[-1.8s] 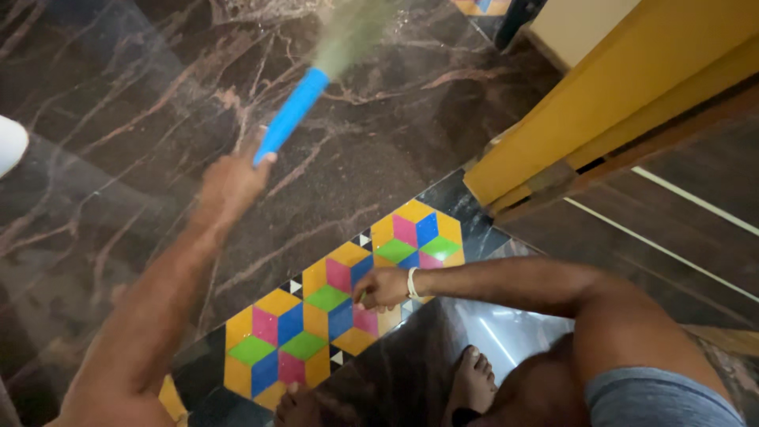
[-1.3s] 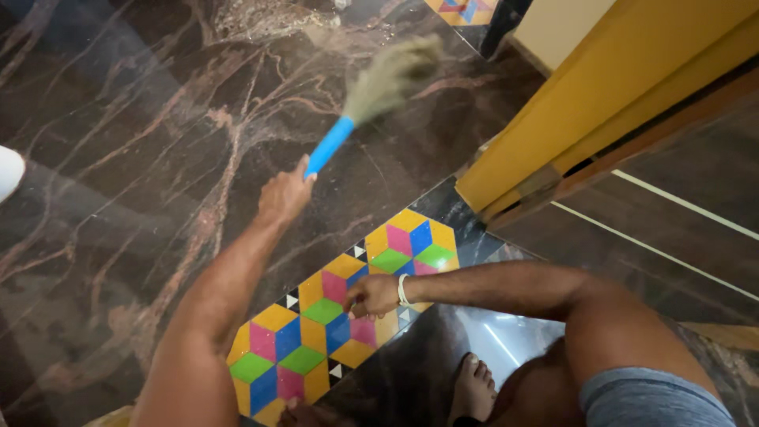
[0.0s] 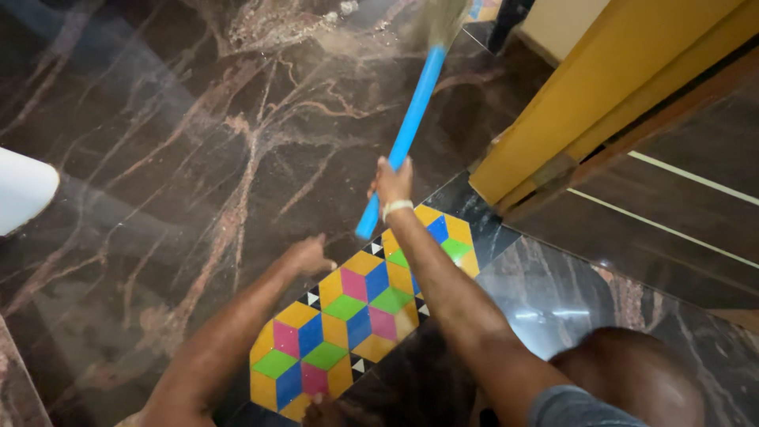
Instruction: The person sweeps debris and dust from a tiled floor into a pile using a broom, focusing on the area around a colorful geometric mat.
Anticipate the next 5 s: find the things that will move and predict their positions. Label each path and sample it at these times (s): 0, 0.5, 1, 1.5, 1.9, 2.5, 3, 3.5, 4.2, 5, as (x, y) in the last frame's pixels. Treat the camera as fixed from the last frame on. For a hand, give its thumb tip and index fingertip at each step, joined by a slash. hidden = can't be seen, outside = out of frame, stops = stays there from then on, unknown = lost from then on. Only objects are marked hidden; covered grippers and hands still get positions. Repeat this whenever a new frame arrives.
grass broom with blue handle: (427, 81) (481, 62) (458, 98) (446, 136) (437, 142) (454, 161) (419, 171) (422, 151) (397, 152) (408, 214)
left hand: (337, 264)/(325, 232) (325, 289)/(318, 244) (326, 281)/(317, 242) (327, 280)/(315, 243) (342, 235)/(342, 229) (353, 257)/(346, 240) (323, 254)/(325, 255) (329, 251)/(326, 243) (298, 256)/(295, 246) (306, 283)/(306, 284)
right hand: (380, 158)/(390, 160) (430, 123)/(436, 122) (413, 157)/(420, 154) (397, 194)/(410, 187) (377, 207)/(392, 199) (384, 201)/(382, 204) (362, 203)/(360, 210) (368, 193)/(365, 197) (339, 199)/(338, 202) (349, 233)/(349, 237)

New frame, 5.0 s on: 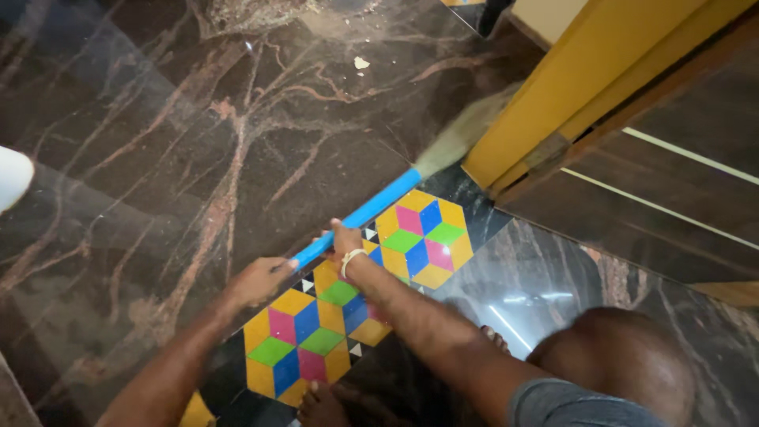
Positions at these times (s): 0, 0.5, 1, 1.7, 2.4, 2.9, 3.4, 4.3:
grass broom with blue handle: (394, 192) (391, 197) (389, 187) (340, 165) (372, 160) (401, 101) (349, 99) (416, 129)
left hand: (294, 264)/(294, 267) (289, 282)/(280, 299) (277, 279)/(263, 272) (249, 241)/(225, 243) (281, 235)/(257, 240) (290, 210)/(269, 217) (266, 211)/(243, 229) (299, 225)/(279, 236)
right hand: (334, 214)/(335, 218) (327, 233)/(328, 235) (315, 239)/(318, 237) (310, 252)/(306, 258) (304, 257)/(300, 257) (313, 245)/(309, 244) (309, 243)/(305, 243) (358, 160)/(347, 165)

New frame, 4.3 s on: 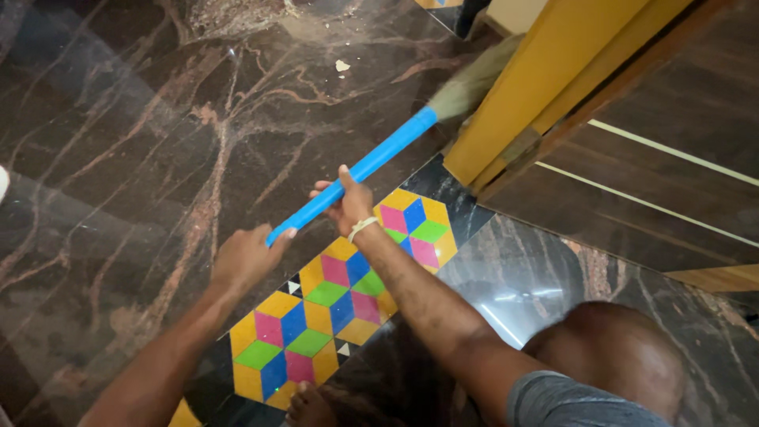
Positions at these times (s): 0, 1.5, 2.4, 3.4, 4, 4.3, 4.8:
grass broom with blue handle: (403, 136) (397, 137) (352, 149) (350, 160) (372, 131) (373, 169) (353, 163)
left hand: (289, 233)/(270, 245) (304, 240)/(283, 251) (288, 261)/(276, 276) (266, 250)/(245, 262) (299, 224)/(277, 236) (279, 237)/(263, 243) (235, 220)/(211, 231)
right hand: (347, 168)/(337, 173) (342, 174)/(337, 182) (320, 194)/(322, 202) (307, 197)/(303, 206) (334, 165)/(332, 175) (323, 186)/(322, 194) (295, 172)/(293, 180)

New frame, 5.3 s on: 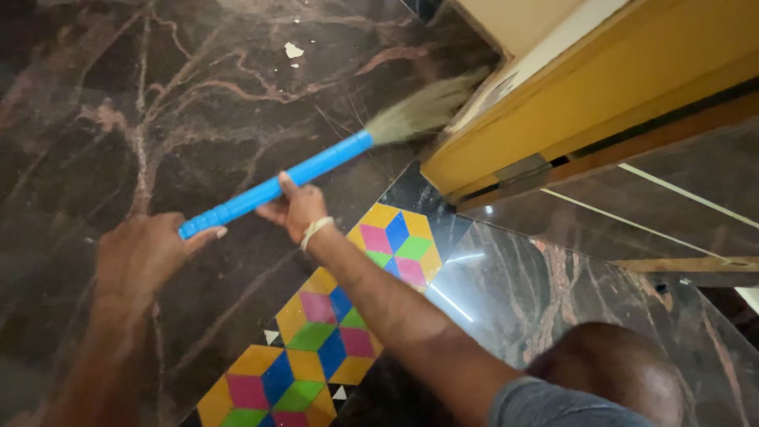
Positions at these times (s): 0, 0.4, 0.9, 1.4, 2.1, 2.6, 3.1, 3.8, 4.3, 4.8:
grass broom with blue handle: (332, 157) (356, 150) (346, 163) (331, 154) (271, 171) (378, 209) (331, 122) (275, 146) (217, 279) (183, 347)
left hand: (222, 239)/(181, 241) (236, 241)/(191, 248) (243, 249)/(200, 256) (280, 292)/(256, 299) (231, 284)/(214, 304) (177, 307)/(167, 320) (174, 320)/(164, 333) (188, 324)/(176, 340) (198, 331)/(186, 347) (181, 368)/(170, 390)
right hand: (282, 173)/(276, 181) (308, 170)/(301, 174) (298, 173)/(297, 178) (308, 173)/(308, 179) (261, 217)/(264, 223) (428, 269)/(426, 246) (388, 172)/(386, 139) (343, 177)/(344, 146) (281, 272)/(286, 241) (241, 319)/(248, 283)

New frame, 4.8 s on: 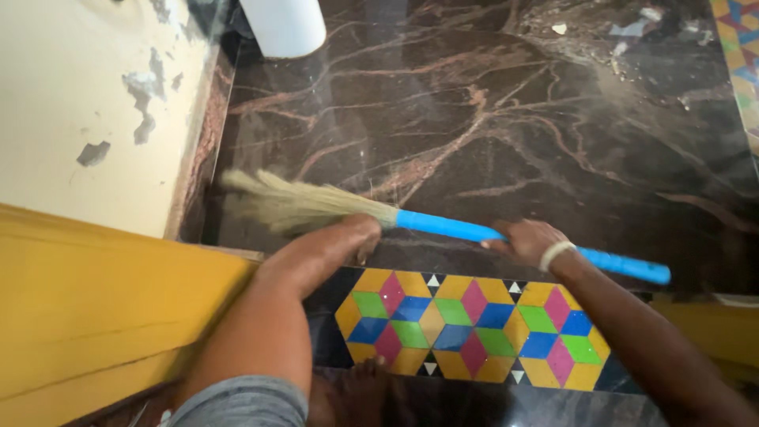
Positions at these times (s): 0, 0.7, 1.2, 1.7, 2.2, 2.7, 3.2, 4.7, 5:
grass broom with blue handle: (434, 224) (331, 182) (401, 168) (414, 139) (443, 154) (518, 159) (588, 147) (570, 221) (611, 192)
left hand: (393, 240)/(370, 245) (359, 213)/(329, 224) (359, 204)/(326, 216) (388, 174)/(382, 160) (406, 199)/(402, 162) (407, 198)/(397, 160) (400, 203)/(384, 160) (389, 201)/(380, 164) (390, 196)/(383, 165)
right hand: (484, 242)/(495, 234) (362, 220)/(365, 212) (424, 208)/(425, 203) (441, 177)/(437, 183) (473, 189)/(470, 194) (552, 206)/(563, 200) (606, 199)/(625, 188) (590, 271)/(607, 256) (615, 247)/(635, 234)

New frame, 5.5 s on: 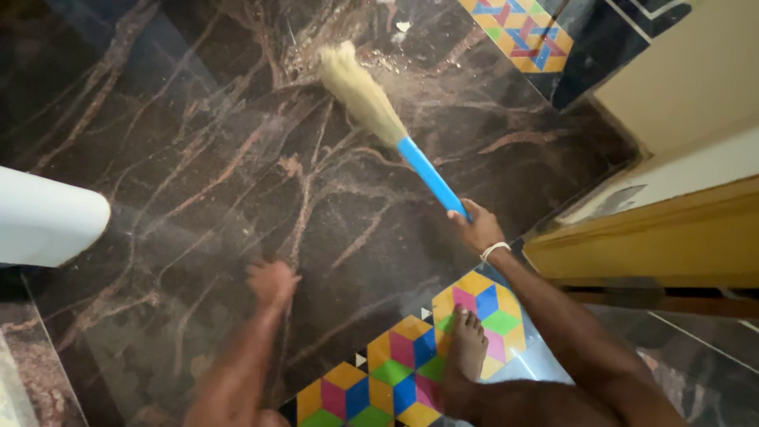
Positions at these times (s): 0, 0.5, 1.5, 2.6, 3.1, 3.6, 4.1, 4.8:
grass broom with blue handle: (422, 167) (438, 117) (510, 128) (452, 205) (401, 120) (480, 152) (462, 126) (411, 157)
left hand: (300, 281)/(278, 266) (415, 253)/(404, 245) (439, 197)/(425, 223) (392, 259)/(378, 274) (344, 189)/(325, 204) (443, 195)/(419, 209) (419, 213)/(401, 228) (340, 264)/(303, 230)
right hand: (450, 213)/(461, 195) (438, 190)/(422, 199) (451, 233)/(449, 237) (437, 251)/(434, 252) (425, 254)/(421, 255) (433, 259)/(429, 262) (442, 200)/(434, 203) (432, 204)/(430, 196)

